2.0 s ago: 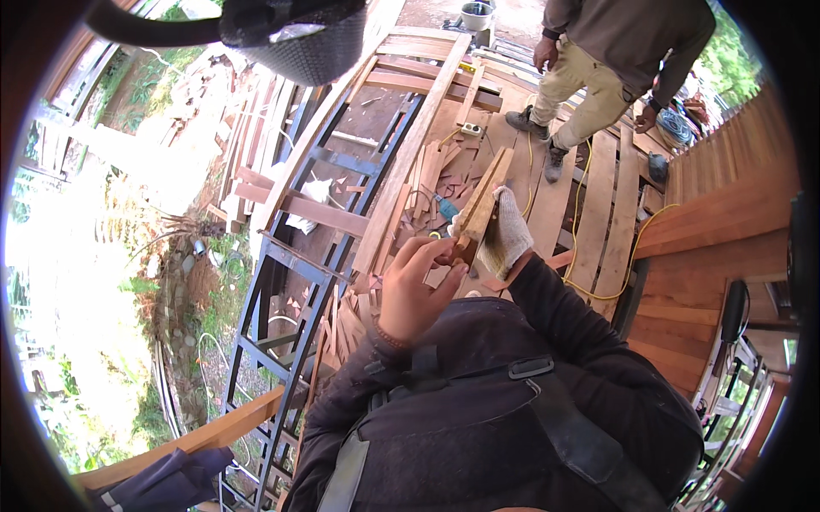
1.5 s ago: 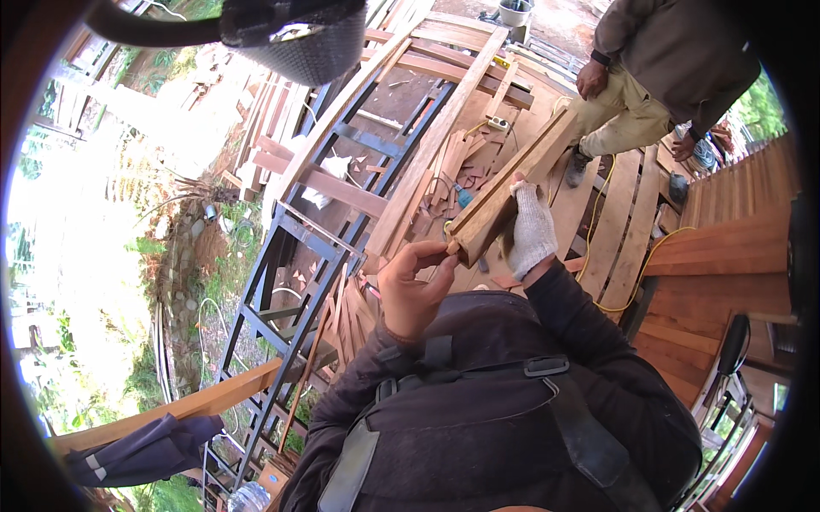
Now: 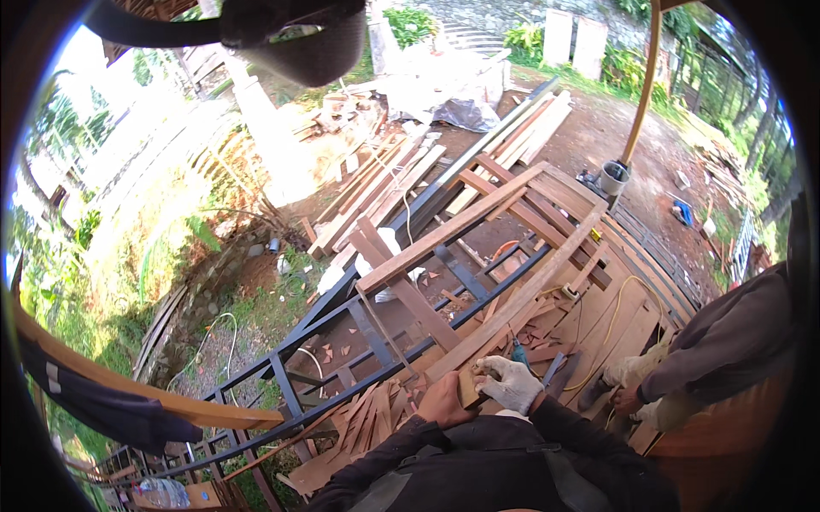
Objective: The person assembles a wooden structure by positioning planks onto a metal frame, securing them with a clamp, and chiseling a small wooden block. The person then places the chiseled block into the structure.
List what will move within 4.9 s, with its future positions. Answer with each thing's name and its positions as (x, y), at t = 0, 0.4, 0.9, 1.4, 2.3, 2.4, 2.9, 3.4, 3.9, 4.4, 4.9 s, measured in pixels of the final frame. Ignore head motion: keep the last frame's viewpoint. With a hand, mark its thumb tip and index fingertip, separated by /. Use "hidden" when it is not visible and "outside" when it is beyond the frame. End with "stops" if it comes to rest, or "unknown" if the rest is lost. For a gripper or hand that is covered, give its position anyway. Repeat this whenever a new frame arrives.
short wooden plank with two dowel pegs: (469, 388) (470, 390) (490, 400) (512, 368) (517, 414) (502, 397) (468, 378) (479, 395) (465, 418) (475, 416) (466, 416)
hatchet with dark handle: (510, 400) (510, 400) (510, 400) (510, 400) (510, 400) (510, 400) (510, 400) hidden hidden hidden (530, 393)
left hand: (480, 407)/(463, 375) (469, 407)/(461, 382) (489, 414)/(478, 408) (516, 375)/(512, 364) (506, 417)/(505, 403) (498, 404)/(495, 393) (464, 367)/(475, 362) (473, 400)/(465, 390) (461, 420)/(456, 411) (467, 422)/(465, 410) (459, 416)/(460, 407)
right hand: (481, 379)/(479, 369) (486, 369)/(484, 370) (526, 368)/(524, 367) (520, 395)/(520, 394) (526, 406)/(527, 406) (525, 412)/(525, 411) (507, 420)/(516, 414) (507, 395)/(520, 388) (510, 394)/(522, 389) (522, 400)/(524, 400) (525, 394)/(528, 393)

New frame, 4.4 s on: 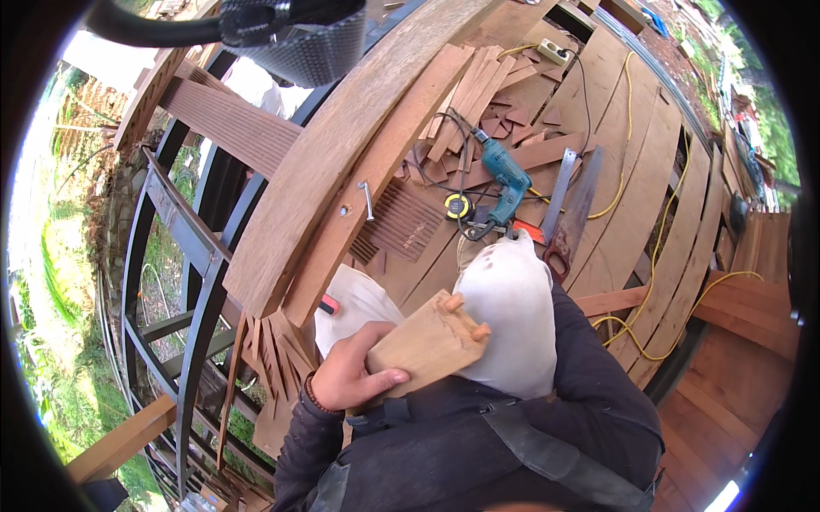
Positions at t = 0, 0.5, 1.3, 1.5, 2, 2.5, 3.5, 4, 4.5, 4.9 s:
short wooden plank with two dowel pegs: (423, 348) (397, 377) (536, 301) (469, 285) (458, 271) (464, 275) (458, 272) (457, 273) (453, 278) (463, 282)
hatchet with dark handle: hidden (511, 230) (654, 266) (607, 280) (534, 286) (536, 304) (532, 301) (538, 281) (517, 284) (528, 299)
left hand: (409, 379)/(394, 334) (369, 403)/(374, 343) (512, 319)/(516, 275) (458, 297)/(460, 268) (452, 290)/(454, 254) (458, 288)/(458, 256) (456, 289)/(457, 258) (449, 286)/(446, 254) (453, 298)/(469, 236) (463, 301)/(464, 249)
right hand: (499, 241)/(502, 240) (506, 233)/(508, 229) (651, 285)/(655, 266) (601, 308)/(612, 271) (529, 317)/(546, 277) (523, 332)/(542, 290) (519, 326)/(533, 286) (523, 311)/(536, 273) (511, 311)/(519, 275) (517, 320)/(529, 280)

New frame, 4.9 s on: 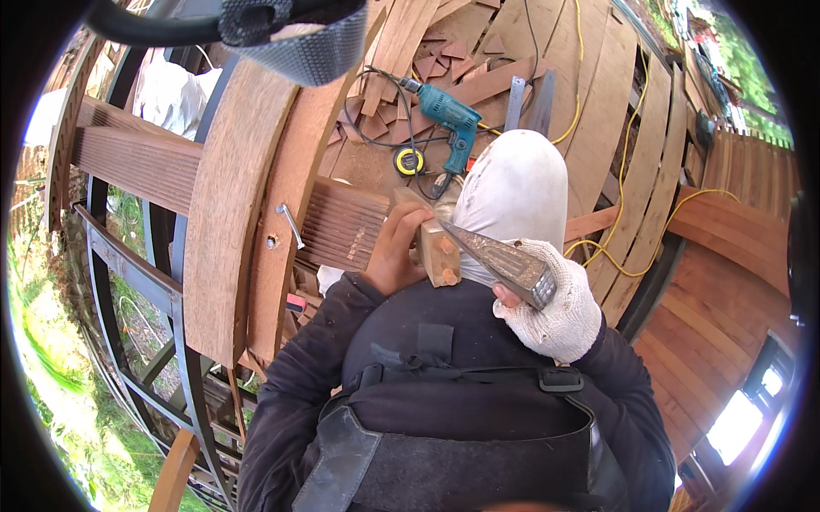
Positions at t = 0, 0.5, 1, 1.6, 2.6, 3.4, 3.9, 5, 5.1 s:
hatchet with dark handle: (507, 266) (503, 268) (492, 273) (487, 277) (489, 241) (484, 277) (478, 283) (473, 277) (471, 282)
left hand: (439, 264)/(431, 213) (441, 262)/(433, 214) (439, 260)/(433, 215) (436, 255)/(430, 212) (431, 271)/(423, 214) (428, 261)/(425, 231) (428, 257)/(425, 231) (423, 251)/(424, 229) (421, 245)/(425, 220)
right hand: (496, 298)/(506, 253) (495, 300)/(500, 256) (490, 305)/(495, 261) (489, 310)/(491, 257) (486, 274)/(485, 237) (480, 311)/(482, 270) (477, 317)/(479, 274) (485, 313)/(473, 269) (484, 316)/(473, 271)

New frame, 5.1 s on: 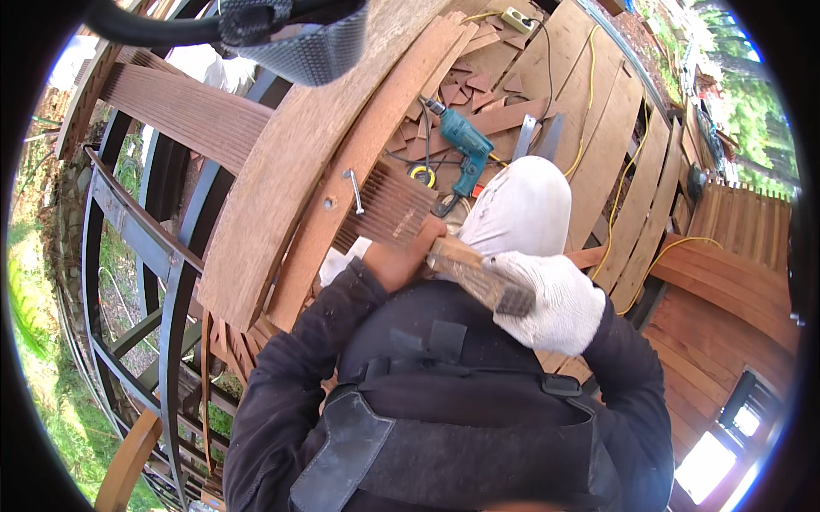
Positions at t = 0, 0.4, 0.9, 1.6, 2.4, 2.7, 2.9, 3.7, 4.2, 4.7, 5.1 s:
short wooden plank with two dowel pegs: (448, 252) (452, 253) (445, 245) (454, 238) (453, 238) (455, 234) (441, 240) (441, 247) (443, 253) (453, 252) (456, 251)
hatchet with dark handle: (487, 283) (486, 272) (514, 246) (504, 273) (499, 277) (497, 269) (495, 251) (518, 265) (520, 275) (523, 285) (521, 287)
left hand: (428, 255)/(437, 231) (433, 259)/(439, 231) (434, 260)/(428, 230) (439, 261)/(453, 217) (440, 259)/(447, 216) (441, 261)/(452, 219) (435, 262)/(445, 220) (440, 264)/(447, 222) (447, 276)/(440, 213) (447, 278)/(461, 218) (449, 279)/(464, 218)
right hand: (496, 315)/(490, 272) (496, 299)/(491, 265) (504, 283)/(506, 246) (492, 305)/(501, 266) (493, 311)/(494, 271) (491, 297)/(495, 269) (491, 285)/(490, 258) (506, 300)/(514, 267) unknown

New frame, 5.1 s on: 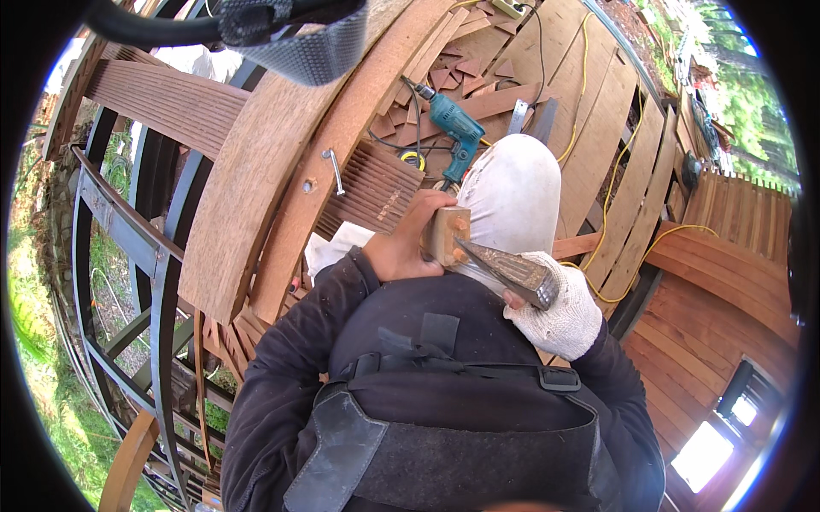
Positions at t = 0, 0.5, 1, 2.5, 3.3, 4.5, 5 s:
hatchet with dark handle: (515, 271) (508, 273) (506, 268) (497, 275) (491, 268) (503, 264) (503, 257)
left hand: (441, 265)/(455, 201) (453, 259)/(456, 194) (454, 251)/(448, 195) (446, 262)/(463, 199) (446, 255)/(456, 202) (421, 251)/(449, 230) (426, 245)/(445, 225)
right hand: (506, 302)/(510, 265) (501, 302)/(504, 264) (498, 299)/(504, 260) (492, 307)/(494, 269) (490, 291)/(490, 257) (495, 294)/(503, 262) (497, 290)/(502, 259)

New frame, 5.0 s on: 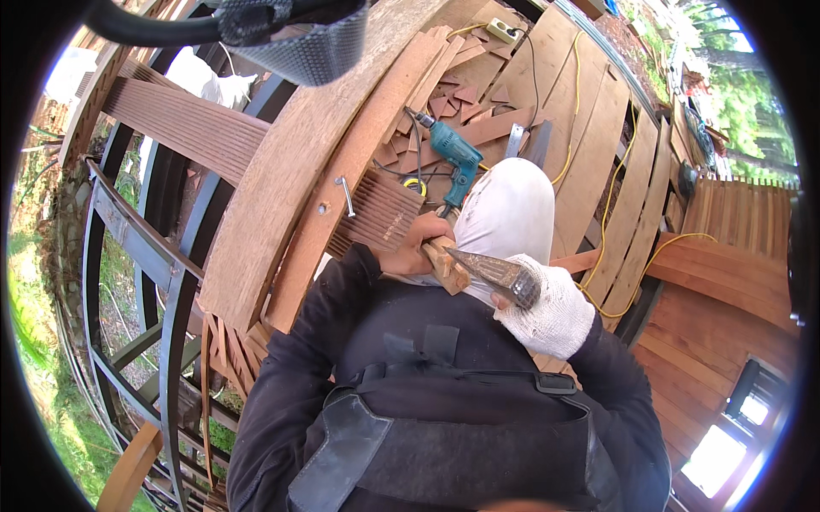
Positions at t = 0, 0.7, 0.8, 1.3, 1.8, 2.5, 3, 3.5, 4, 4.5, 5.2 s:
short wooden plank with two dowel pegs: (445, 264) (436, 257) (438, 258) (435, 260) (437, 250) (441, 255) (441, 255) (436, 266) (430, 255) (436, 246) (425, 236)
hatchet with dark handle: (500, 275) (499, 244) (504, 254) (506, 272) (515, 268) (514, 273) (512, 276) (509, 291) (506, 250) (551, 228) hidden
left hand: (429, 268)/(446, 248) (437, 284)/(441, 214) (436, 285)/(446, 217) (435, 292)/(455, 219) (425, 274)/(446, 232) (423, 263)/(446, 237) (421, 265)/(445, 235) (415, 267)/(439, 243) (409, 268)/(428, 237) (429, 265)/(442, 239) (430, 234)/(421, 222)
right hand: (495, 306)/(499, 277) (499, 270)/(495, 259) (500, 281)/(501, 261) (500, 302)/(508, 272) (508, 302)/(514, 272) (507, 301)/(514, 277) (507, 304)/(512, 280) (505, 309)/(507, 286) (508, 272)/(501, 258) (540, 238)/(551, 234) (535, 243)/(538, 242)

